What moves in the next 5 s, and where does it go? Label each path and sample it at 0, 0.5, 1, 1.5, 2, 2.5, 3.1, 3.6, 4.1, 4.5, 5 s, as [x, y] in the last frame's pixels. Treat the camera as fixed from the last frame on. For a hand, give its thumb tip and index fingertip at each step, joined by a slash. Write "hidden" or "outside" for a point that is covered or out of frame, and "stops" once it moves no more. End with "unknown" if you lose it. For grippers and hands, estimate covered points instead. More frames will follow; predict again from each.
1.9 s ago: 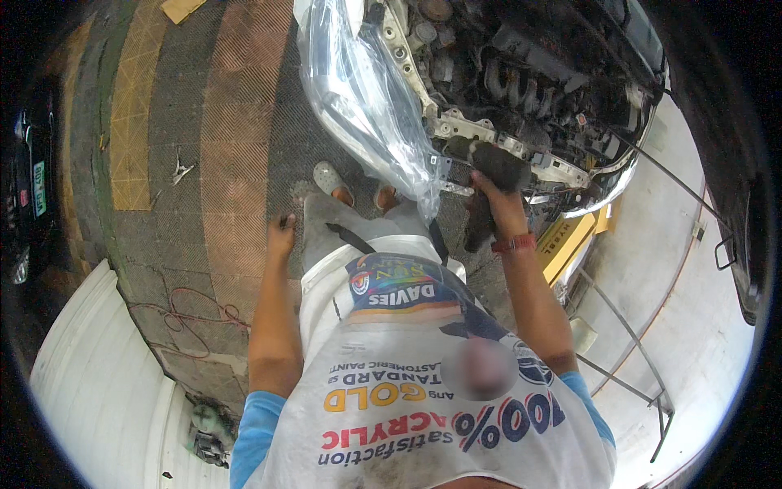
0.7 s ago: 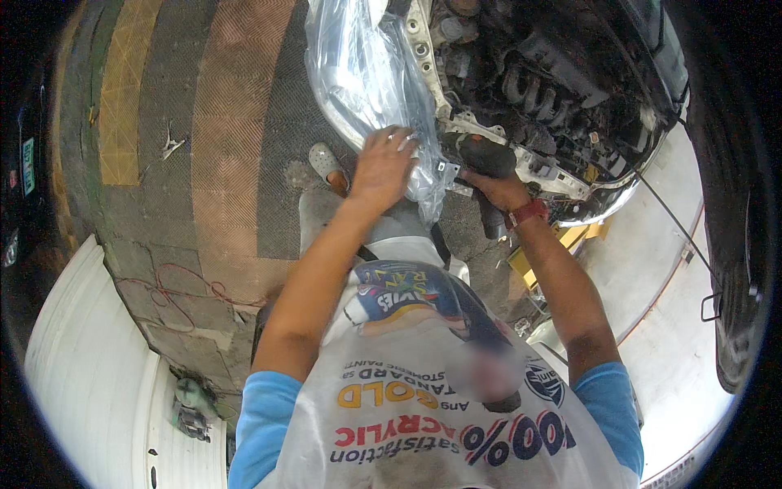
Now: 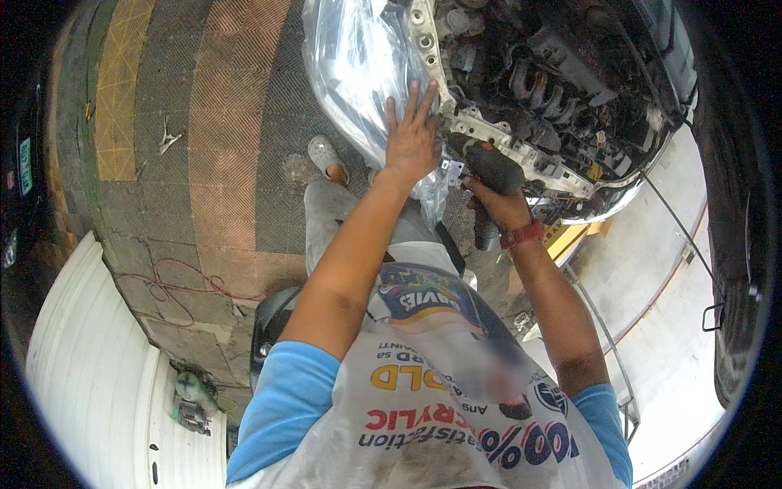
black cordless drill: [491, 181] [499, 176] [517, 194] [536, 245] [522, 239] [477, 279] [442, 291] [418, 297] [384, 252] [398, 248] [393, 250]
left hand: [439, 146]/[439, 124] [445, 145]/[444, 128] [458, 148]/[455, 133] [437, 188]/[433, 182] [329, 210]/[332, 197] [303, 209]/[305, 209] [284, 240]/[279, 235] [320, 273]/[315, 269] [305, 338]/[294, 334] [357, 266]/[353, 265] [409, 322]/[419, 306]
right hand: [467, 185]/[474, 167] [472, 175]/[478, 167] [493, 194]/[500, 178] [521, 243]/[523, 228] [510, 240]/[513, 227] [466, 285]/[477, 270] [413, 321]/[427, 310] [404, 308]/[426, 297] [374, 261]/[387, 256] [383, 255]/[399, 255] [404, 292]/[393, 288]

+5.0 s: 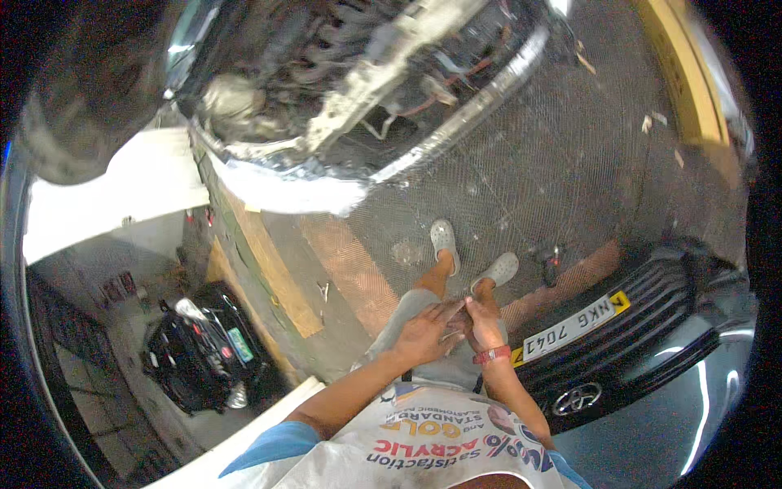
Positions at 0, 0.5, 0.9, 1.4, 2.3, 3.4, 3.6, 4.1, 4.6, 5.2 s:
left hand: [459, 333]/[461, 303] [321, 274]/[310, 258] [260, 187]/[254, 174] [265, 173]/[266, 166] [294, 182]/[293, 177] [300, 171]/[302, 160] [299, 172]/[301, 163] [291, 186]/[295, 179] [292, 185]/[293, 183] [300, 188]/[302, 174]
right hand: [467, 298]/[455, 301] [508, 278]/[500, 270] [426, 280]/[425, 267] [384, 289]/[390, 279] [307, 177]/[308, 170] [305, 168]/[310, 161] [306, 168]/[312, 162] [338, 136]/[348, 135] [308, 184]/[315, 173] [315, 180]/[317, 166]

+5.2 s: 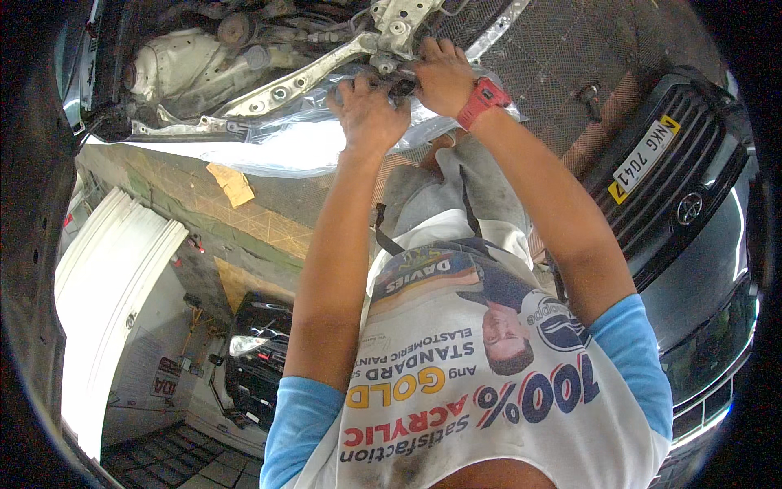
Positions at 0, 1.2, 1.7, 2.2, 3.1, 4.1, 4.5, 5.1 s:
plastic-wrapped headlight assembly: [354, 128] [353, 122] [366, 122] [379, 133] [370, 123] [379, 130] [374, 127] [383, 120]
left hand: [402, 103]/[384, 85] [404, 97]/[390, 89] [410, 111]/[391, 93] [412, 106]/[365, 80] [366, 101]/[352, 101] [385, 108]/[349, 102] [398, 95]/[367, 86] [411, 104]/[371, 74]
right hand: [422, 82]/[412, 63] [450, 78]/[461, 64] [475, 102]/[485, 80] [490, 99]/[494, 99] [457, 70]/[460, 83] [505, 87]/[504, 98] [480, 92]/[475, 97] [491, 75]/[493, 59]

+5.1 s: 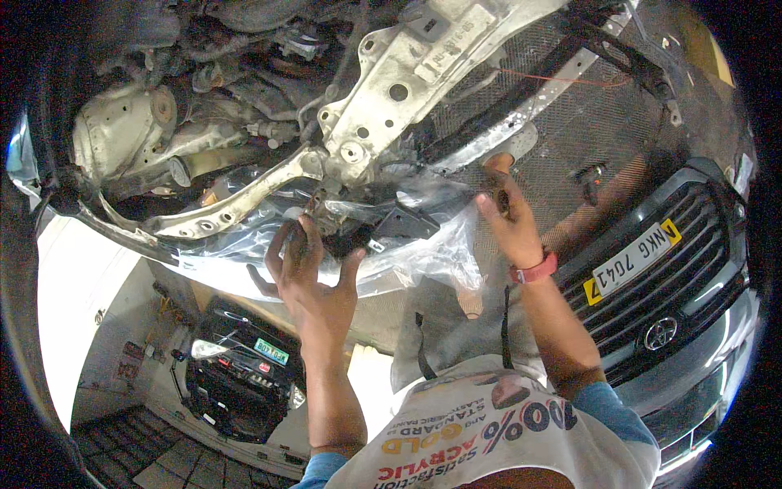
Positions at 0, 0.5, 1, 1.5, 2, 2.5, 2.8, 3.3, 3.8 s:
plastic-wrapped headlight assembly: [330, 247] [305, 246] [295, 253] [295, 251] [300, 252] [286, 259] [293, 254] [287, 246] [289, 244]
left hand: [357, 256]/[310, 217] [360, 255]/[314, 215] [348, 260]/[335, 246] [351, 252]/[342, 249] [341, 248]/[316, 226] [350, 238]/[312, 202] [357, 233]/[307, 192] [367, 231]/[313, 191] [371, 227]/[316, 185]
right hand: [477, 201]/[488, 172] [364, 231]/[362, 199] [390, 201]/[398, 175] [401, 215]/[416, 203] [394, 207]/[406, 192] [394, 192]/[409, 180] [396, 188]/[411, 169] [402, 181]/[421, 153] [402, 176]/[425, 151]

